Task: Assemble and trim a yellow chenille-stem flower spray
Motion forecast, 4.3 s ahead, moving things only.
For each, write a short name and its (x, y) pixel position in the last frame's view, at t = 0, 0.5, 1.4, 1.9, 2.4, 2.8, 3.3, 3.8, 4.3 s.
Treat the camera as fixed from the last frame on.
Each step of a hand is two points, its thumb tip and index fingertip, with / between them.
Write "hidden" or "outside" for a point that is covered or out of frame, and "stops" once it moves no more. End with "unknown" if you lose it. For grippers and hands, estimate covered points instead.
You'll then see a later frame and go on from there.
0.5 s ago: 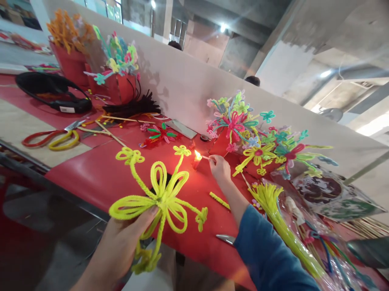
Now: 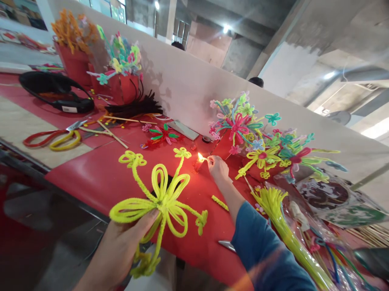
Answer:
yellow chenille-stem flower spray: hidden hidden (165, 207) (172, 214) (176, 219) (179, 219) (182, 214) (188, 217) (182, 215)
thin translucent glue stick: (205, 159) (204, 158) (181, 214) (185, 225) (193, 227) (194, 226) (201, 228) (205, 226) (241, 191)
right hand: (209, 160)/(208, 159) (208, 160)/(206, 158) (197, 224)/(188, 221) (197, 244)/(186, 235) (207, 228)/(197, 233) (206, 230)/(199, 233) (215, 241)/(206, 237) (221, 234)/(213, 233) (247, 199)/(242, 192)

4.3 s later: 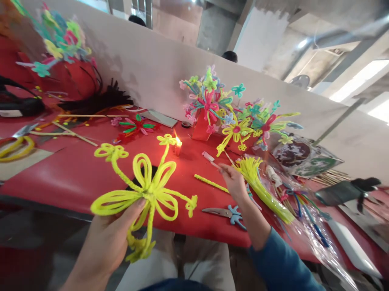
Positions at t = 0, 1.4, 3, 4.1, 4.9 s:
yellow chenille-stem flower spray: (149, 193) (176, 199) (174, 196) (185, 210) (192, 213)
thin translucent glue stick: (216, 166) (219, 174) stops
yellow chenille-wrapped stick: (213, 184) hidden hidden (201, 250) (208, 255)
left hand: (147, 195)/(143, 180) (174, 200)/(178, 200) unknown
right hand: (221, 171)/(217, 166) (198, 225)/(180, 207) (187, 221)/(180, 206) (187, 216)/(182, 204) (193, 220)/(187, 204)

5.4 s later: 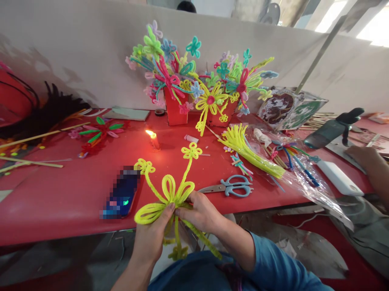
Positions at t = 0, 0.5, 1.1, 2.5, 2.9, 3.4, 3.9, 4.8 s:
yellow chenille-stem flower spray: (173, 205) (173, 205) (174, 205) (196, 194) (201, 194) (200, 194) (198, 194) (189, 204)
yellow chenille-wrapped stick: (201, 236) (200, 237) (200, 236) (212, 224) (217, 223) (216, 223) (216, 222) (209, 229)
right hand: (175, 212)/(165, 198) (175, 212)/(165, 200) (177, 210)/(167, 205) (200, 200)/(202, 206) (205, 200)/(211, 207) (203, 199)/(209, 208) (201, 200)/(195, 199) (191, 208)/(183, 203)

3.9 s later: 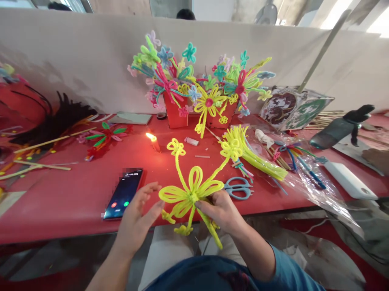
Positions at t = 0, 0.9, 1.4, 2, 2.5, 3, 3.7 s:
yellow chenille-stem flower spray: (193, 197) (184, 206) (184, 205) (185, 205) (185, 202) stops
yellow chenille-wrapped stick: (210, 226) (203, 232) (207, 235) (209, 236) (206, 232) (210, 233) (206, 231)
left hand: (160, 200)/(156, 186) (185, 205)/(188, 194) (185, 204)/(188, 194) (186, 201)/(190, 191) (188, 200)/(190, 188) stops
right hand: (195, 203)/(190, 201) (186, 211)/(178, 206) (186, 211)/(183, 212) (188, 210)/(186, 214) (186, 207)/(181, 203) (189, 207)/(185, 206) (188, 207)/(183, 199)

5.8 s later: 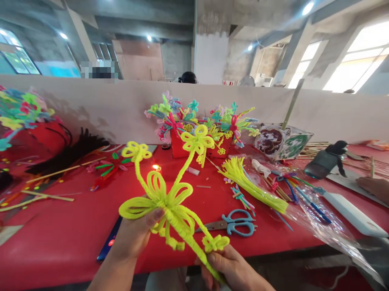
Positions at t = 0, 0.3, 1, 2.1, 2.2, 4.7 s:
yellow chenille-stem flower spray: (167, 207) (174, 196) (175, 198) (170, 206) (174, 203) (226, 195)
yellow chenille-wrapped stick: (196, 247) (198, 237) (193, 225) (186, 237) (189, 235) (236, 253)
left hand: (164, 205)/(165, 202) (156, 198)/(165, 190) (172, 202)/(173, 200) (171, 201)/(171, 203) (176, 202)/(176, 202) unknown
right hand: (212, 255)/(207, 285) (217, 249)/(211, 253) (201, 243)/(198, 243) (193, 255)/(188, 258) (195, 251)/(190, 253) (237, 262)/(232, 256)

